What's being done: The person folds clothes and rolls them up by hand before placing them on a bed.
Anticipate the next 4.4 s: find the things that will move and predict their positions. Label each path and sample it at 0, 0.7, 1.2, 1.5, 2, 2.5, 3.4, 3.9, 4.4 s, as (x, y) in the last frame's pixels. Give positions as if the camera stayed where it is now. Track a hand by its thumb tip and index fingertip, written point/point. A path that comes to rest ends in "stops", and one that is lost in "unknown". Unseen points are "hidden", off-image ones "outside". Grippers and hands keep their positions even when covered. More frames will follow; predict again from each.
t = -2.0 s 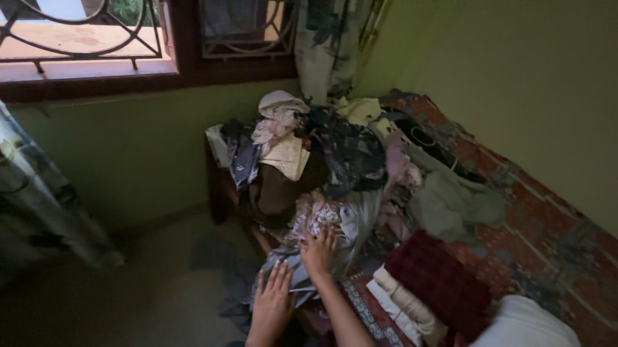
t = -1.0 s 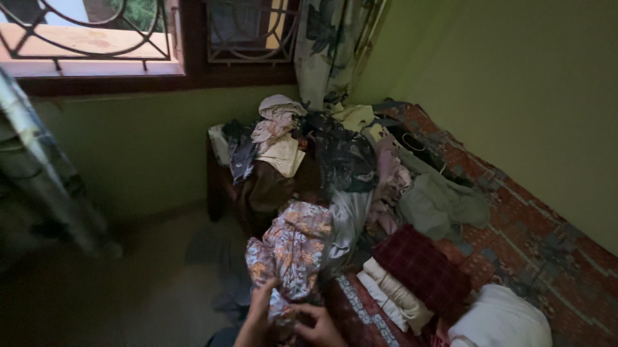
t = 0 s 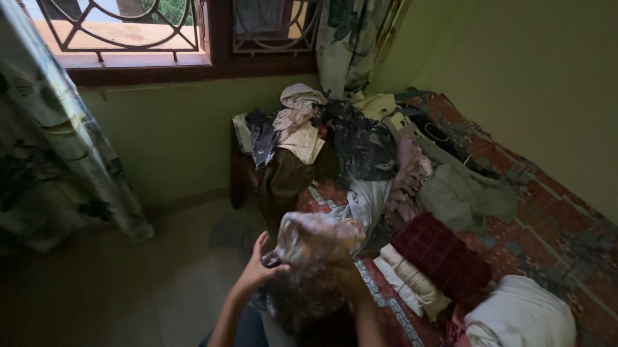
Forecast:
orange and white floral garment: (314, 255) (319, 261) (316, 232) (312, 224) (298, 210) (306, 222) (310, 244) (314, 249) (315, 249)
left hand: (287, 268)/(264, 233) (300, 257)/(297, 232) (302, 232)/(302, 207) (304, 227)/(296, 200) (295, 222)/(290, 208) (286, 241)/(275, 220) (306, 279)/(275, 252) (299, 270)/(270, 238) (289, 272)/(293, 262)
right hand: (330, 261)/(324, 249) (337, 256)/(335, 243) (331, 243)/(334, 225) (329, 236)/(328, 226) (292, 240)/(312, 204) (323, 217)/(324, 202) (332, 238)/(326, 221) (335, 240)/(339, 224) (330, 212)/(333, 203)

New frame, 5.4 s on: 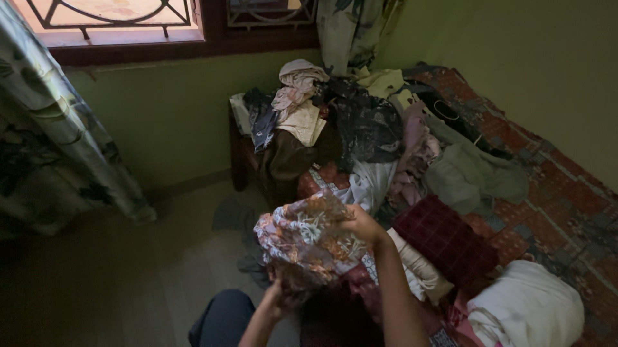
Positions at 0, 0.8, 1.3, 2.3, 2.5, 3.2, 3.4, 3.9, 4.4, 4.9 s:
orange and white floral garment: (307, 241) (315, 248) (298, 236) (300, 251) (301, 248) (297, 261) (301, 261) (305, 245) (280, 250) (276, 259)
left hand: (282, 268)/(291, 279) (285, 250)/(273, 196) (283, 222)/(281, 207) (288, 234)/(290, 213) (283, 225)/(283, 207) (280, 245)/(285, 229) (283, 239)/(283, 215) (285, 228)/(268, 213) (240, 247)/(262, 232) (252, 251)/(278, 244)
right hand: (333, 227)/(327, 221) (329, 233)/(317, 223) (343, 238)/(338, 221) (338, 231)/(324, 225) (338, 234)/(329, 222) (338, 259)/(330, 248) (331, 244)/(320, 237) (323, 233)/(319, 227) (304, 254)/(290, 251) (294, 272)/(285, 269)

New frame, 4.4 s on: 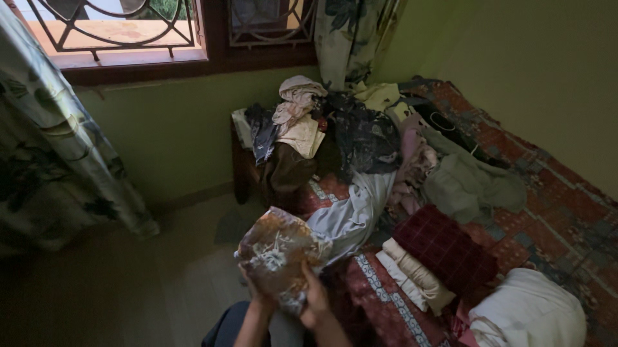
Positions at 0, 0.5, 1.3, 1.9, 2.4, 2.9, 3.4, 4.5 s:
orange and white floral garment: (282, 258) (278, 268) (288, 284) (298, 273) (293, 276) (302, 288) (331, 308) outside
left hand: (242, 257)/(263, 241) (254, 261)/(279, 252) (257, 252)/(285, 250) (278, 256)/(294, 260) (273, 265)/(289, 265) (287, 272)/(294, 268) (322, 288)/(325, 288) outside
right hand: (306, 262)/(291, 260) (296, 280)/(286, 277) (278, 292)/(293, 266) (319, 260)/(306, 253) (332, 266)/(314, 260) (333, 272)/(309, 271) (354, 311)/(347, 295) outside

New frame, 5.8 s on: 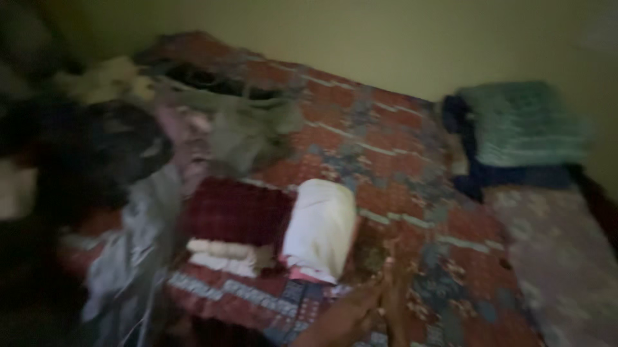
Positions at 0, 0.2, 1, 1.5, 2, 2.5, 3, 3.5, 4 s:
light blue pants: (130, 260) (130, 260) (109, 280) (89, 288) (83, 312) outside outside outside outside
left hand: (373, 312)/(380, 278) (277, 304)/(272, 269) outside (55, 340)/(47, 327) outside/(77, 343) outside outside outside outside
right hand: (386, 262)/(393, 245) (323, 268)/(328, 240) (114, 250)/(142, 210) (102, 336)/(106, 301) outside/(94, 346) outside (6, 328)/(6, 328) (80, 322)/(78, 326) outside

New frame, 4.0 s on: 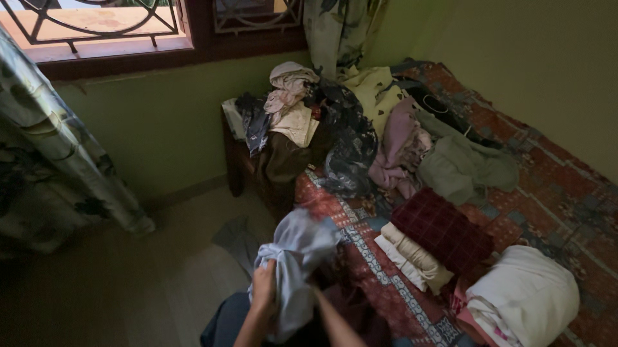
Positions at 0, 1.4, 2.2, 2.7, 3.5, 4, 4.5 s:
light blue pants: (295, 265) (289, 240) (293, 268) (316, 267) (297, 255) (298, 255) (311, 258)
left hand: (272, 259)/(281, 263) (292, 219)/(289, 210) (308, 238)/(298, 220) (297, 274)/(299, 269) (294, 231)/(289, 213) (295, 236)/(285, 220) (293, 249)/(269, 218)
right hand: (315, 280)/(301, 283) (328, 233)/(323, 232) (310, 258)/(307, 248) (342, 228)/(334, 229) (323, 257)/(340, 232) (340, 257)/(330, 246) (349, 245)/(347, 237)

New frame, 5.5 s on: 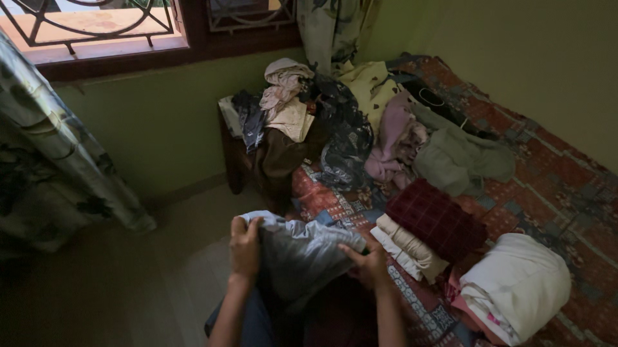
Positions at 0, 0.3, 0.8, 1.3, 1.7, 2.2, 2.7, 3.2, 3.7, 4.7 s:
light blue pants: (301, 255) (301, 255) (301, 251) (308, 229) (302, 246) (302, 221) (305, 224) (302, 206) (299, 219) (306, 261)
left hand: (249, 230)/(258, 216) (247, 224)/(246, 223) (285, 229)/(281, 226) (295, 223)/(287, 207) (293, 239)/(286, 211) (290, 205)/(282, 186) (302, 214)/(283, 204) (310, 212)/(286, 187) (298, 259)/(271, 204) (295, 263)/(305, 245)
right hand: (341, 248)/(345, 235) (345, 237)/(347, 239) (310, 236)/(314, 235) (320, 223)/(322, 212) (332, 237)/(331, 220) (330, 205)/(349, 185) (321, 205)/(327, 199) (306, 217)/(319, 185) (315, 206)/(323, 180) (305, 261)/(293, 230)

